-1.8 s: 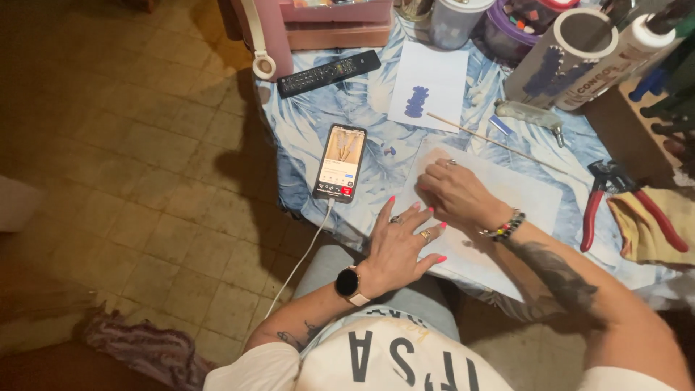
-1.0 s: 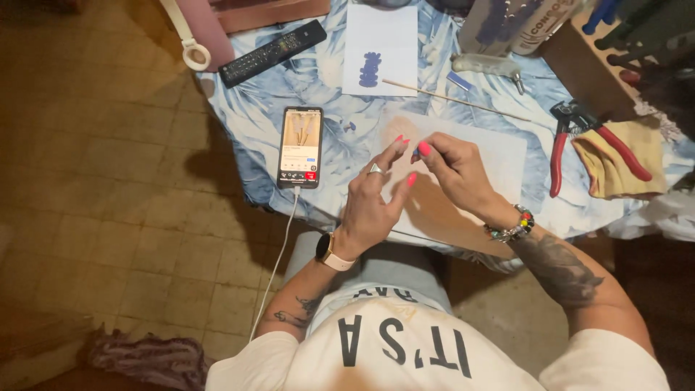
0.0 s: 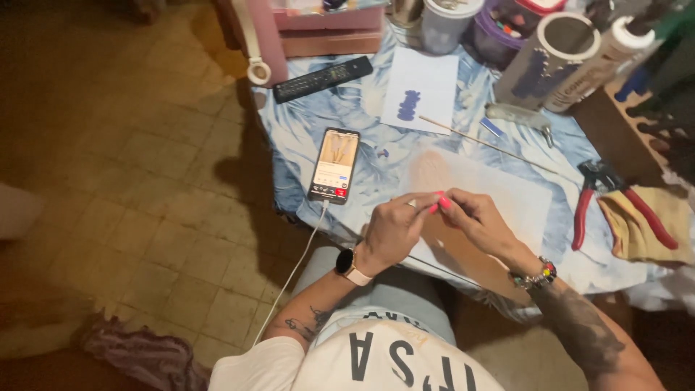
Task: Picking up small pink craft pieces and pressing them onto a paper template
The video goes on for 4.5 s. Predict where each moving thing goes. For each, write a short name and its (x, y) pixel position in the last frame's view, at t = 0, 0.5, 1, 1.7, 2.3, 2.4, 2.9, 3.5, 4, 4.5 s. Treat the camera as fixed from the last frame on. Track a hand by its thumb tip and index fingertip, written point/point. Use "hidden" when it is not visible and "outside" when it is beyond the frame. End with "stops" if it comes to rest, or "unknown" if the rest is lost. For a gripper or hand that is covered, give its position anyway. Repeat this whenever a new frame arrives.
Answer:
left hand: (435, 207)/(442, 201) (432, 250)/(432, 234) (430, 251)/(434, 230) (431, 250)/(434, 230) (428, 251)/(433, 229) (435, 250)/(436, 223) (432, 202)/(436, 179) stops
right hand: (440, 201)/(440, 219) (422, 208)/(420, 202) (490, 229)/(498, 234) (497, 231)/(496, 231) (495, 229)/(502, 231) (493, 216)/(499, 220) (447, 190)/(444, 204) (450, 193)/(443, 204) (447, 195)/(443, 211) (440, 196)/(440, 211)

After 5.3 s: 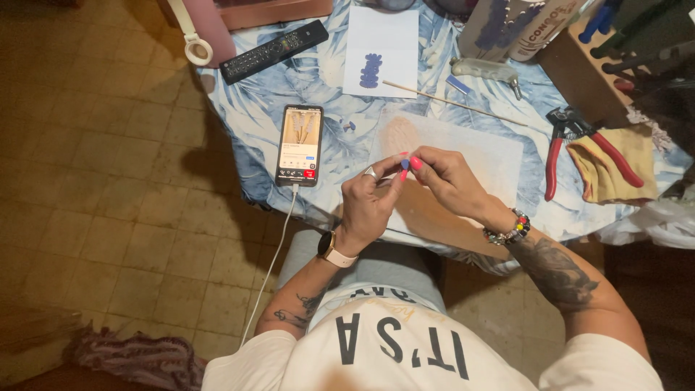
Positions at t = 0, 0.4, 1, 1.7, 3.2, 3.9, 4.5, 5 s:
small blue craft piece: (405, 164) hidden hidden hidden (396, 153) hidden hidden hidden
left hand: (402, 174)/(403, 156) (416, 207)/(411, 181) (412, 220)/(408, 193) (410, 218)/(406, 191) (392, 165)/(394, 145) (411, 185)/(406, 170) (404, 209)/(402, 183) (411, 198)/(406, 174)
right hand: (412, 159)/(414, 181) (435, 183)/(442, 184) (386, 139)/(395, 142) (388, 135)/(397, 138) (402, 151)/(404, 171) (420, 175)/(425, 176) (385, 134)/(392, 134) (491, 171)/(483, 173)

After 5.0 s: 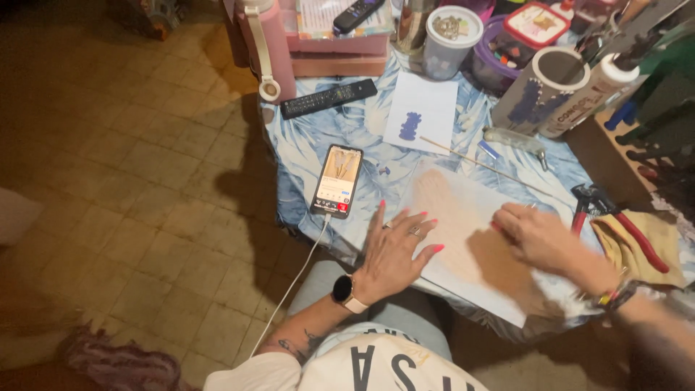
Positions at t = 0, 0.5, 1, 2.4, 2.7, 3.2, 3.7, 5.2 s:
small blue craft piece: hidden hidden (437, 234) (430, 214) (431, 221) (434, 229) (437, 235) hidden
left hand: (437, 247)/(435, 224) (447, 230)/(450, 232) (434, 238)/(449, 217) (430, 227)/(437, 204) (431, 231)/(440, 211) (433, 235)/(444, 218) (431, 239)/(436, 229) (436, 268)/(438, 249)
right hand: (514, 236)/(506, 237) (449, 237)/(433, 249) (440, 231)/(430, 246) (441, 217)/(421, 224) (436, 218)/(421, 225) (443, 226)/(433, 232) (443, 228)/(429, 238) (446, 226)/(450, 227)

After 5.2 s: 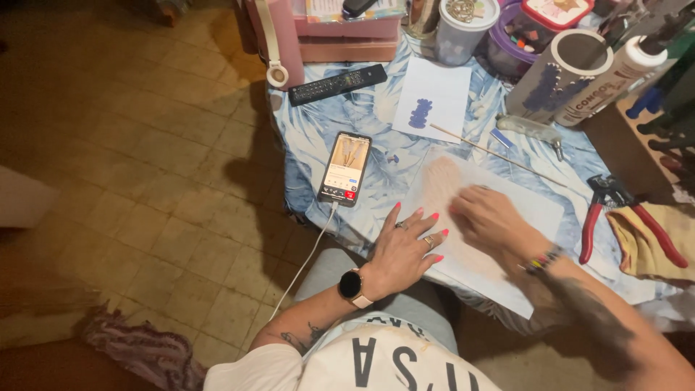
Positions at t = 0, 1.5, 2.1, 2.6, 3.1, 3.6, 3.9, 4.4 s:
small blue craft piece: hidden (446, 191) (441, 189) (443, 191) (440, 194) (440, 204) (440, 209) hidden
left hand: (442, 257)/(444, 238) (448, 210)/(445, 177) (435, 203)/(441, 177) (437, 204)/(442, 179) (435, 207)/(442, 183) (443, 218)/(448, 192) (437, 213)/(444, 198) (433, 252)/(434, 229)
right hand: (454, 215)/(457, 216) (443, 192)/(444, 204) (449, 186)/(447, 205) (452, 194)/(445, 207) (446, 191)/(446, 209) (449, 195)/(448, 209) (444, 203)/(444, 216) (480, 246)/(489, 240)

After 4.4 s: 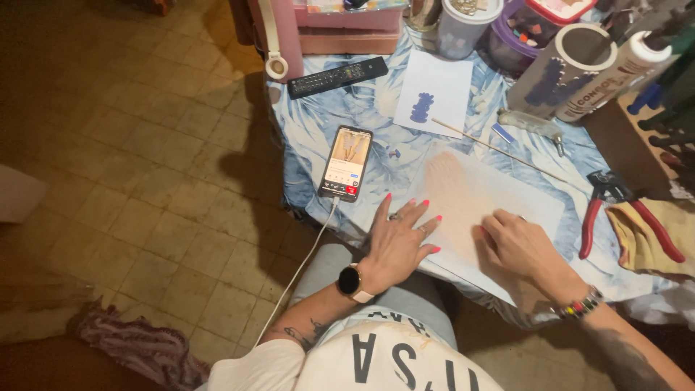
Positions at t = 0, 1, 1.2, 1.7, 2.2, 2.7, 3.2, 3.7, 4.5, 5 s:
small blue craft piece: hidden hidden hidden hidden (446, 177) (445, 179) hidden hidden (455, 191) (448, 174)
left hand: (436, 246)/(436, 223) (436, 247)/(436, 221) (436, 247)/(437, 221) (442, 236)/(443, 207) (432, 182)/(444, 164) (441, 188)/(447, 170) (436, 231)/(440, 217) (434, 230)/(437, 217) (452, 188)/(464, 182) (442, 180)/(452, 163)
right hand: (482, 240)/(491, 233) (470, 232)/(478, 234) (436, 177)/(444, 178) (510, 224)/(514, 223) (449, 175)/(451, 191) (451, 178)/(449, 193) (457, 202)/(459, 196) (520, 218)/(525, 218) (461, 189)/(447, 202) (455, 177)/(443, 190)

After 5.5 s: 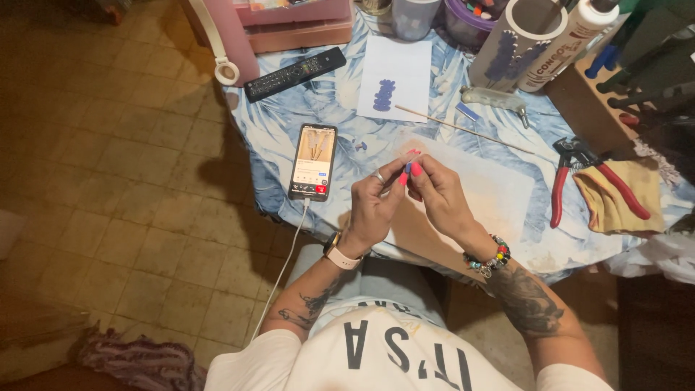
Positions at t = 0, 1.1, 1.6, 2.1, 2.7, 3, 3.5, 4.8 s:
left hand: (406, 178)/(411, 157) (406, 183)/(408, 165) (402, 184)/(409, 168) (407, 186)/(408, 171) (408, 220)/(405, 202) (409, 226)/(409, 207) stops
right hand: (415, 167)/(406, 185) (410, 174)/(405, 188) (413, 174)/(411, 189) (411, 170)/(404, 191) (418, 183)/(424, 181) (407, 167)/(416, 173) (455, 231)/(460, 234) (456, 221)/(459, 214)

